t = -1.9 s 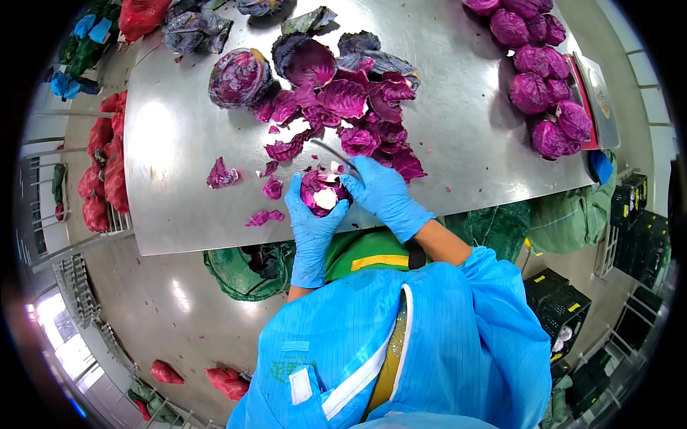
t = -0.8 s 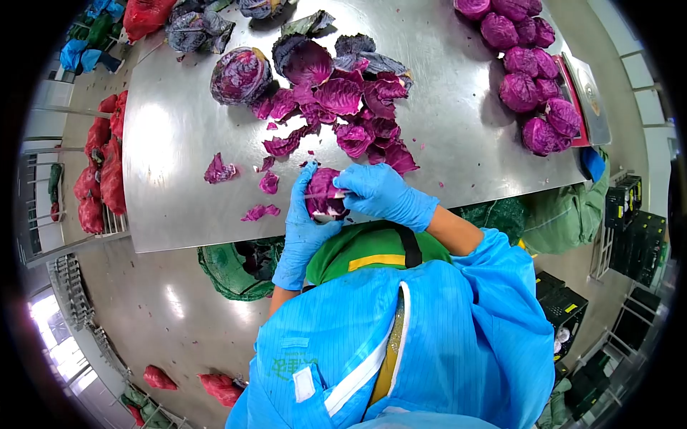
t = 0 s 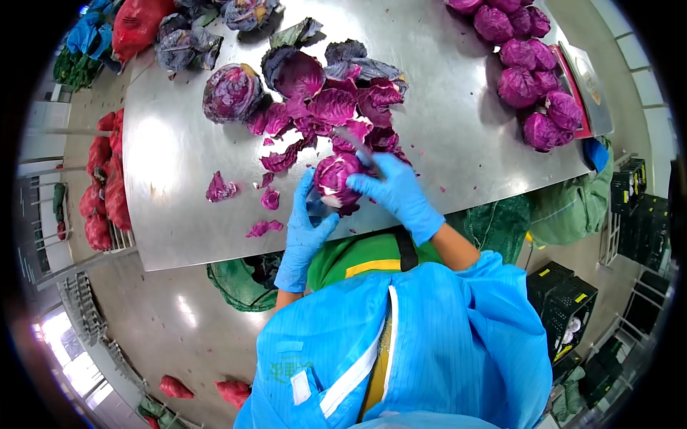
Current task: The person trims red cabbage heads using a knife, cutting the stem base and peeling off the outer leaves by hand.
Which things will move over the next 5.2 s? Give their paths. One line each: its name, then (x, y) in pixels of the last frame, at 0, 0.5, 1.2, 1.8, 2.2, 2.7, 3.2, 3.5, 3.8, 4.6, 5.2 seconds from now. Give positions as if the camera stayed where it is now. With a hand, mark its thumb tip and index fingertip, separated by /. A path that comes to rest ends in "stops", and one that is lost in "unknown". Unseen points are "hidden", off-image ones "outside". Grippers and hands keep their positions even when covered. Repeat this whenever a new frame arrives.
small bright purple cabbage: (338, 180) (346, 188) (348, 190) (325, 206) (321, 202) (326, 200) (319, 205) (309, 205) (307, 204) (315, 208) (317, 225)
curved knife: (360, 150) (359, 152) hidden hidden (335, 166) (335, 170) (348, 161) (340, 162) (339, 165) (321, 175) (323, 177)
left hand: (339, 219)/(308, 170) (364, 209)/(325, 164) (367, 206)/(337, 162) (341, 220)/(303, 184) (339, 213)/(299, 183) (345, 214)/(304, 185) (334, 214)/(295, 191) (317, 215)/(285, 200) (309, 211)/(288, 203) (340, 218)/(292, 184) (335, 251)/(298, 198)
right hand: (349, 186)/(364, 151) (356, 194)/(363, 169) (362, 194)/(359, 173) (380, 153)/(386, 120) (332, 204)/(340, 182) (342, 201)/(349, 176) (362, 182)/(368, 173) (342, 192)/(352, 148) (337, 209)/(333, 183) (327, 204)/(326, 189) (384, 141)/(391, 131)

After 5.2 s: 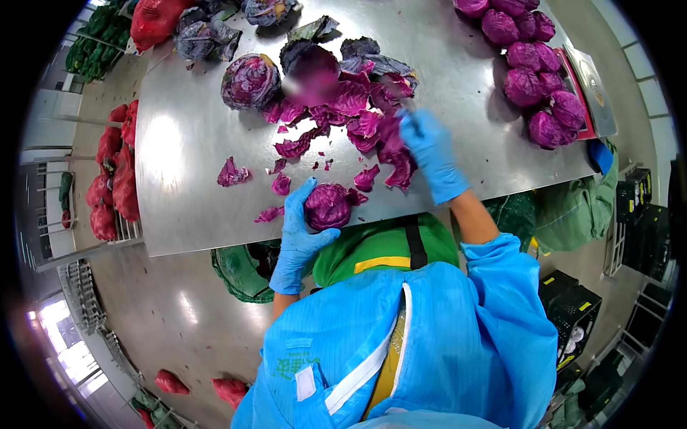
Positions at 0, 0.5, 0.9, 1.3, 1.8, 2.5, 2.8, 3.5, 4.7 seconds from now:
small bright purple cabbage: (327, 207) (333, 190) (334, 187) (338, 189) (322, 189) (324, 210) (318, 205) (316, 209) (332, 216)
curved knife: (335, 160) (337, 162) (338, 187) hidden hidden hidden (338, 207) hidden (352, 166)
left hand: (344, 234)/(309, 180) (344, 214)/(317, 165) (350, 208)/(316, 161) (356, 206)/(317, 162) (328, 206)/(305, 164) (294, 208)/(300, 174) (274, 194)/(300, 171) (287, 195)/(319, 174) (287, 197)/(332, 188)
right hand: (395, 128)/(402, 120) (337, 197)/(343, 163) (353, 185)/(345, 152) (354, 163)/(351, 148) (350, 200)/(349, 152) (372, 170)/(381, 129) (346, 219)/(342, 177) (368, 197)/(375, 135) (349, 203)/(332, 161)

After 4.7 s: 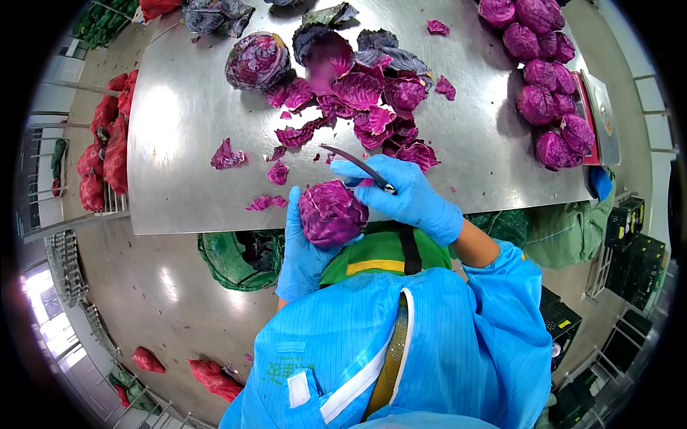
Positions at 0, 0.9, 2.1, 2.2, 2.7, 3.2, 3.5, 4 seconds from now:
small bright purple cabbage: (332, 214) (330, 208) (336, 230) (329, 229) (340, 228) (333, 228) (325, 234) (322, 228)
curved knife: (362, 166) (336, 200) (395, 118) (400, 112) (343, 209) (335, 213) (330, 210) (323, 204)
left hand: (286, 190)/(334, 184) (294, 185)/(333, 178) (308, 196)/(333, 190) (297, 201)/(323, 194) (327, 233)/(332, 193) (330, 235)/(325, 194) (330, 255)/(311, 204) (345, 243)/(307, 197)
right hand: (354, 205)/(341, 159) (365, 194)/(347, 158) (380, 150)/(385, 139) (391, 139)/(391, 107) (355, 236)/(326, 199) (340, 219)/(329, 190) (398, 129)/(417, 93) (330, 235)/(330, 205)

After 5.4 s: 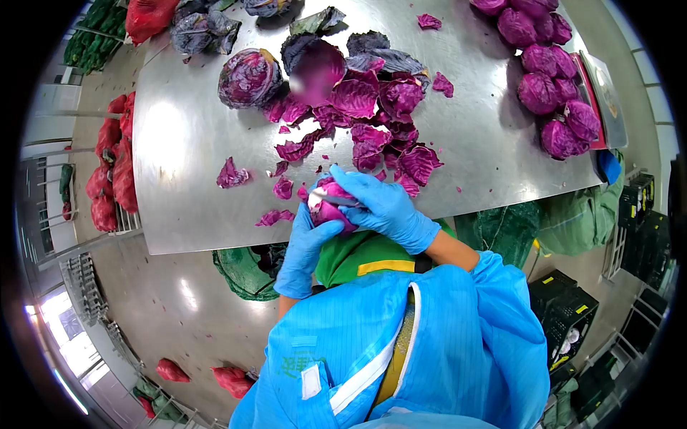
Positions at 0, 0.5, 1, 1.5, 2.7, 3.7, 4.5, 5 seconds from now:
curved knife: (339, 201) (363, 192) (371, 178) (324, 191) (320, 186) (342, 198) (311, 166) (334, 120)
left hand: (334, 211)/(310, 181) (357, 220)/(315, 180) (343, 212)/(296, 178) (346, 213)/(294, 183) (346, 215)/(300, 179) (335, 204)/(311, 165) (292, 199)/(323, 181) (287, 187)/(355, 181)
right hand: (345, 212)/(338, 168) (356, 203)/(347, 181) (378, 201)/(368, 203) (342, 209)/(352, 206) (347, 184)/(348, 171) (363, 197)/(356, 185) (332, 208)/(318, 175) (327, 149)/(324, 154)

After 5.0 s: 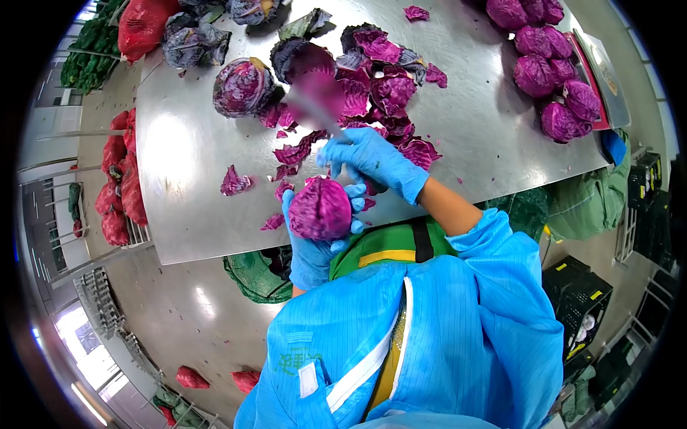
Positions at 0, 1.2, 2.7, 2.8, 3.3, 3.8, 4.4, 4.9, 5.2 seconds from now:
small bright purple cabbage: (320, 209) (335, 211) (422, 173) (441, 174) (587, 182) (598, 145) (586, 155) stops
curved knife: (325, 121) (328, 204) hidden hidden hidden hidden hidden (382, 107) (380, 87)
red cabbage with dark outer leaves: (244, 88) (244, 88) (244, 88) (244, 88) (244, 88) (244, 88) (244, 88) (244, 98) (249, 122)
left hand: (284, 191)/(350, 180) (347, 218)/(317, 191) (411, 150)/(425, 145) (433, 152)/(441, 156) (529, 176)/(520, 168) (496, 173)/(486, 160) (245, 109)/(207, 86) (239, 83)/(240, 73) (264, 142)/(239, 96)
right hand: (320, 150)/(319, 156) (366, 179)/(352, 158) (442, 219)/(475, 136) (458, 211)/(489, 146) (579, 185)/(606, 184) (595, 146)/(617, 147) (342, 125)/(337, 107) (380, 130)/(386, 127) (377, 104)/(387, 93)

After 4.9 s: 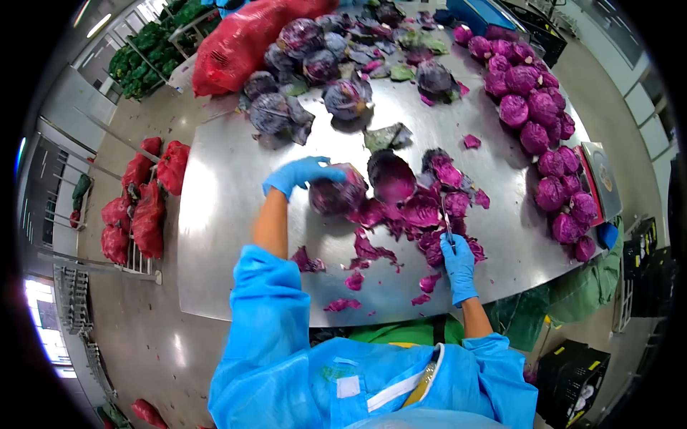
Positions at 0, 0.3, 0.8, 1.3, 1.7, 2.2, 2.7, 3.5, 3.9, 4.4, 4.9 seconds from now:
curved knife: (447, 222) (447, 206) (420, 254) (381, 275) (386, 266) (388, 258) (385, 248) (401, 246) (372, 283) (410, 207) (402, 255)
red cabbage with dark outer leaves: (337, 190) (355, 216) (381, 266) (364, 274) (365, 268) (367, 279) (366, 263) (388, 288) (358, 300) (374, 290) (389, 270)
gray-blue cabbage leaf: hidden hidden hidden hidden hidden hidden (314, 217) (333, 192) stops
dark purple cabbage leaf: hidden hidden hidden hidden hidden hidden hidden hidden hidden (418, 194) (410, 174)
left hand: (342, 177)/(330, 163) (370, 238)/(345, 190) (396, 286)/(360, 243) (385, 283)/(331, 256) (386, 273)/(337, 247) (385, 292)/(335, 261) (376, 276)/(344, 238) (409, 304)/(358, 278) (383, 305)/(328, 294) (390, 310)/(344, 271) (404, 284)/(363, 246)
right hand: (444, 240)/(446, 238) (444, 219)/(450, 211) (421, 278)/(422, 258) (405, 288)/(400, 267) (398, 272)/(398, 267) (396, 273)/(391, 257) (393, 273)/(387, 252) (406, 262)/(407, 259) (395, 294)/(391, 272) (417, 226)/(419, 198) (411, 267)/(409, 246)

